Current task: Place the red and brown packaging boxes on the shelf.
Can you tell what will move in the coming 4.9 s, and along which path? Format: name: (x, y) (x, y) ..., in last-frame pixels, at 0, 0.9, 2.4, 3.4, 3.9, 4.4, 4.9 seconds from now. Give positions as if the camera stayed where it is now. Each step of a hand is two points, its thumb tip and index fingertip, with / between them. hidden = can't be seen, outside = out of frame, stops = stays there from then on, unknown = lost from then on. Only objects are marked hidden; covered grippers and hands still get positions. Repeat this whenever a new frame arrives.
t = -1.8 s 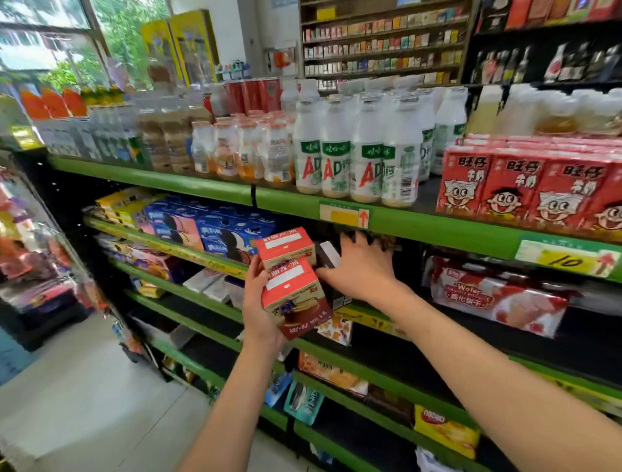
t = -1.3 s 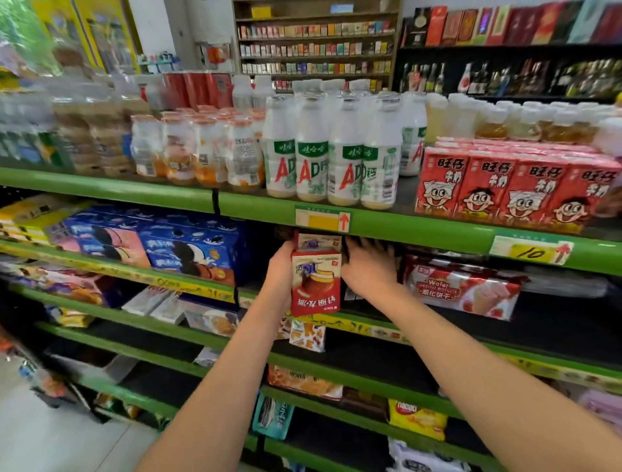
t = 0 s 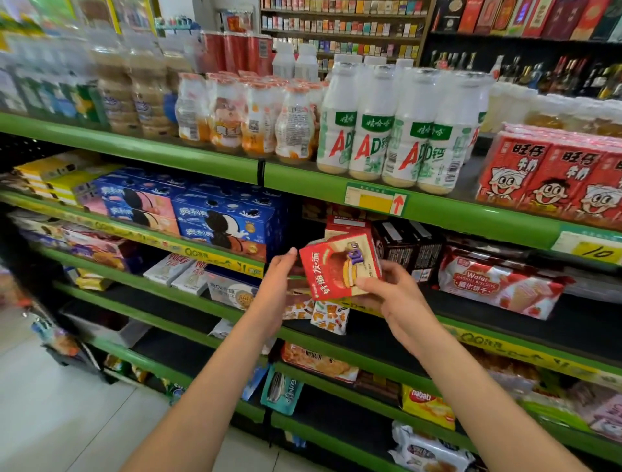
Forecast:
red Orion choco pie box: (340, 265) (354, 283) (279, 257) (299, 259) stops
red Orion choco pie box: (346, 227) (346, 227) (345, 261) (357, 266) (354, 269) stops
left hand: (297, 249)/(305, 264) (341, 274)/(332, 249) (268, 259)/(271, 219) (288, 258)/(285, 239) (283, 261)/(288, 243) stops
right hand: (354, 280)/(367, 265) (379, 316)/(368, 295) (330, 248)/(329, 212) (355, 278)/(362, 270) (352, 279)/(364, 266) stops

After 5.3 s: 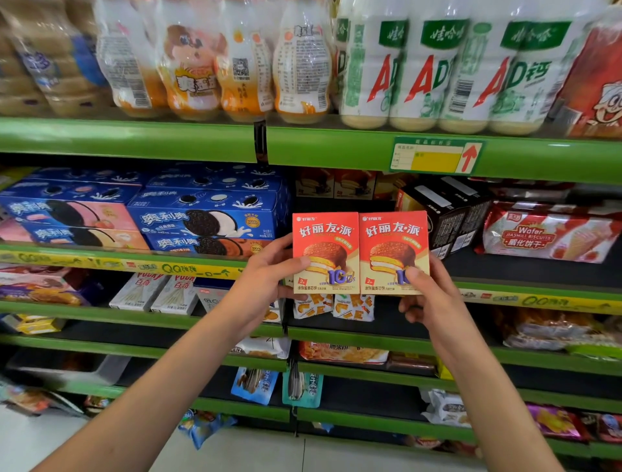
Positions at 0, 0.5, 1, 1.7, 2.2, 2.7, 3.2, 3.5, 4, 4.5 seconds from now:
red Orion choco pie box: (326, 253) (325, 257) (320, 263) (320, 220) (320, 225) (319, 228) (312, 211) (310, 199) (311, 187) (307, 186)
red Orion choco pie box: (394, 253) (395, 257) (404, 273) (392, 226) (379, 228) (380, 226) (368, 205) (365, 196) (359, 186) (350, 186)
left hand: (309, 260)/(303, 236) (312, 269)/(303, 234) (302, 297)/(310, 241) (309, 233)/(306, 201) (302, 248)/(283, 204) (334, 272)/(340, 234) (338, 260)/(338, 223) (336, 236)/(329, 217) (336, 220)/(328, 195) (332, 220)/(329, 195)
right hand: (405, 268)/(406, 249) (398, 280)/(404, 250) (397, 320)/(406, 261) (386, 246)/(395, 232) (383, 244)/(399, 245) (386, 263)/(384, 242) (348, 252)/(349, 230) (351, 230)/(346, 211) (346, 227)/(335, 203) (345, 214)/(348, 188)

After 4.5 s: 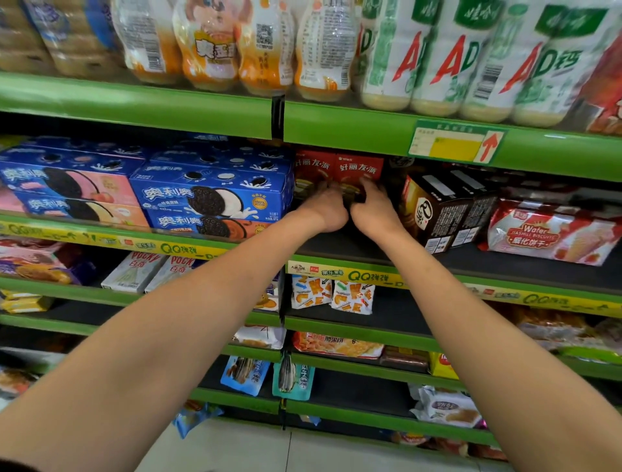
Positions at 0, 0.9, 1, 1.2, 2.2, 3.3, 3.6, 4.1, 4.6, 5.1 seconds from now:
brown Q-ti cake box: (432, 212) (432, 212) (432, 212) (435, 216) (355, 216) (369, 216) (369, 213) (361, 214) stops
brown Q-ti cake box: (471, 206) (471, 206) (471, 206) (471, 208) (411, 229) (431, 239) (426, 227) (418, 234) (418, 230) (418, 229)
left hand: (338, 209)/(335, 184) (383, 225)/(375, 194) (399, 219)/(390, 192) (427, 222)/(422, 202) (350, 215)/(340, 198) (351, 234)/(352, 206) (350, 231)/(354, 193) (338, 200)/(350, 196) stops
right hand: (351, 204)/(356, 178) (447, 227)/(449, 222) (462, 230)/(472, 223) (470, 230)/(500, 202) (422, 225)/(438, 188) (446, 254)/(450, 204) (431, 245)/(450, 192) (437, 234)/(429, 208) (438, 226)/(434, 203) (439, 225)/(432, 203)

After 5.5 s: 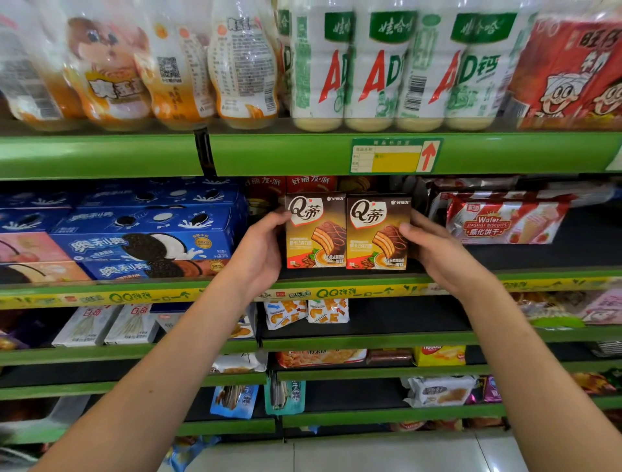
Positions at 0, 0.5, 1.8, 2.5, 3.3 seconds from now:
brown Q-ti cake box: (316, 232) (316, 231) (326, 217) (353, 189) hidden
brown Q-ti cake box: (378, 233) (378, 232) (391, 233) (389, 219) (373, 203)
left hand: (290, 215)/(302, 211) (292, 214)/(303, 210) (319, 224)/(298, 190) (348, 206)/(351, 199) (346, 205)/(352, 201)
right hand: (398, 231)/(389, 207) (399, 229)/(390, 205) (407, 253)/(404, 207) (387, 241)/(392, 198) (365, 219)/(374, 192)

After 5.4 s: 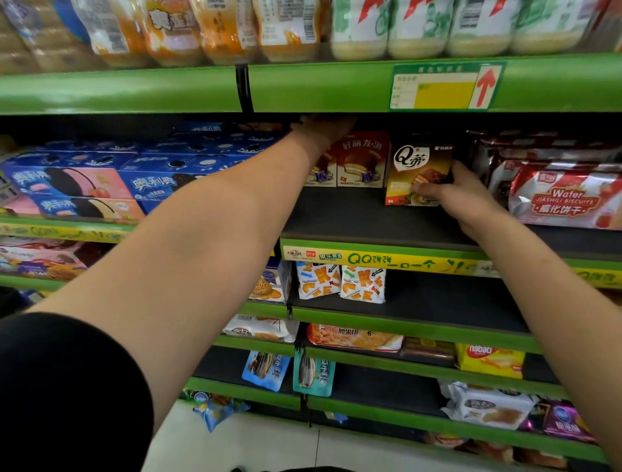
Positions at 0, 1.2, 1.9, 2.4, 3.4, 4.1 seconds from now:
brown Q-ti cake box: (417, 171) (407, 184) stops
left hand: (360, 114)/(333, 110) (204, 427)/(207, 415) outside outside outside outside
right hand: (411, 187)/(425, 163) (270, 360)/(254, 336) outside outside outside outside

